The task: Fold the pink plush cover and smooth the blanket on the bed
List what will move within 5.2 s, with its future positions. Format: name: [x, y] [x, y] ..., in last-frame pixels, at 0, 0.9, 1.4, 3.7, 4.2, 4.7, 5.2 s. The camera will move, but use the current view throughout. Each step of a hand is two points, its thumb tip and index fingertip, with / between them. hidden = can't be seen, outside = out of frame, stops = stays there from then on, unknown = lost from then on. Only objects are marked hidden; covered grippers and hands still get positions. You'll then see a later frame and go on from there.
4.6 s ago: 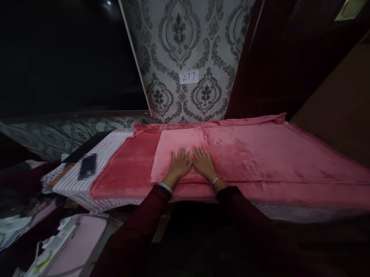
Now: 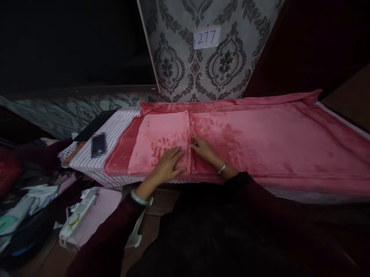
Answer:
pink plush cover: [214, 143] [214, 142] [211, 141] [203, 134] [203, 136] [202, 138] [199, 139]
left hand: [183, 166]/[183, 150] [185, 170]/[192, 159] [191, 169]/[194, 165] unknown
right hand: [190, 146]/[187, 138] [191, 145]/[186, 142] [186, 122]/[187, 124] [367, 153]/outside unknown

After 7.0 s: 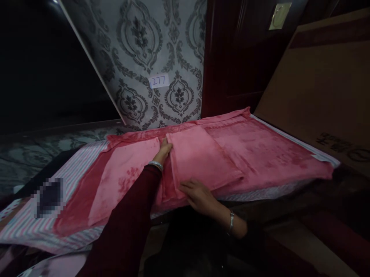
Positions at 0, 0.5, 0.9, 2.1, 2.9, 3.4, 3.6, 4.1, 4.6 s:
left hand: [173, 145]/[169, 134] [173, 140]/[171, 135] [177, 137]/[174, 130] [184, 139]/[178, 133] [178, 141]/[172, 136] [207, 159]/[203, 149] [196, 161]/[192, 150] [188, 178]/[188, 166] [186, 192]/[189, 179]
right hand: [186, 197]/[175, 189] [205, 161]/[204, 150] [204, 137]/[201, 131] [196, 132]/[193, 130] [194, 135]/[192, 132] [206, 155]/[202, 147] [205, 155]/[201, 147] [213, 164]/[208, 156] [219, 185]/[213, 171]

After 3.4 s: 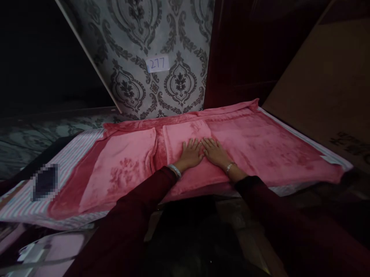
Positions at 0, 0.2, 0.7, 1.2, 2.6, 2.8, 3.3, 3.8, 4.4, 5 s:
left hand: [204, 154]/[201, 143] [192, 155]/[190, 144] [182, 173]/[183, 161] [178, 187]/[183, 174] [176, 181]/[175, 169] [170, 187]/[180, 175] [174, 178]/[174, 184] [173, 173]/[173, 177] [174, 177]/[180, 175] [174, 177]/[179, 178]
right hand: [204, 149]/[200, 141] [203, 150]/[200, 141] [210, 160]/[206, 151] [213, 182]/[209, 167] [223, 175]/[216, 173] [221, 179]/[213, 173] [217, 173]/[212, 171] [204, 181]/[195, 174] [201, 173]/[195, 171] [206, 149]/[205, 141]

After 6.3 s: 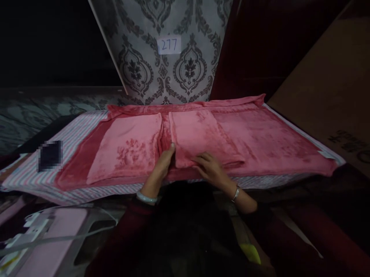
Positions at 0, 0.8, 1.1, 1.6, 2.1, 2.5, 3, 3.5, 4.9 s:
left hand: [178, 145]/[179, 154] [182, 150]/[177, 152] [182, 153]/[176, 151] [179, 156]/[185, 152] [180, 154]/[185, 150] [179, 152]/[184, 149] [179, 156]/[186, 154] [177, 159]/[185, 156] [174, 166]/[184, 158]
right hand: [195, 163]/[189, 159] [193, 152]/[189, 152] [195, 149]/[191, 150] [196, 159]/[193, 153] [221, 154]/[218, 152] [223, 151]/[220, 149] [229, 154]/[222, 153] [232, 159]/[225, 155] [215, 163]/[202, 155]

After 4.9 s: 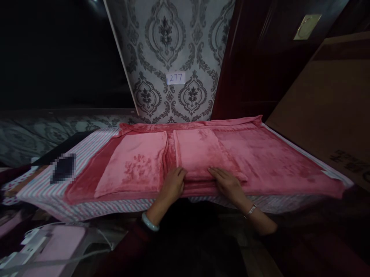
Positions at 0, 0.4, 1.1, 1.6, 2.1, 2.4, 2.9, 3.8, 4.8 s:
left hand: [178, 181]/[188, 174] [179, 182]/[188, 175] [186, 148]/[183, 140] [184, 140]/[178, 135] [202, 159]/[199, 151] [203, 172]/[197, 160] [203, 174]/[198, 161] [206, 152]/[202, 144] [198, 173]/[191, 161]
right hand: [218, 180]/[205, 171] [205, 174]/[199, 168] [182, 183]/[178, 169] [181, 184]/[178, 169] [187, 178]/[183, 167] [216, 170]/[215, 160] [216, 148]/[217, 140] [205, 140]/[205, 136] [203, 149]/[204, 143]

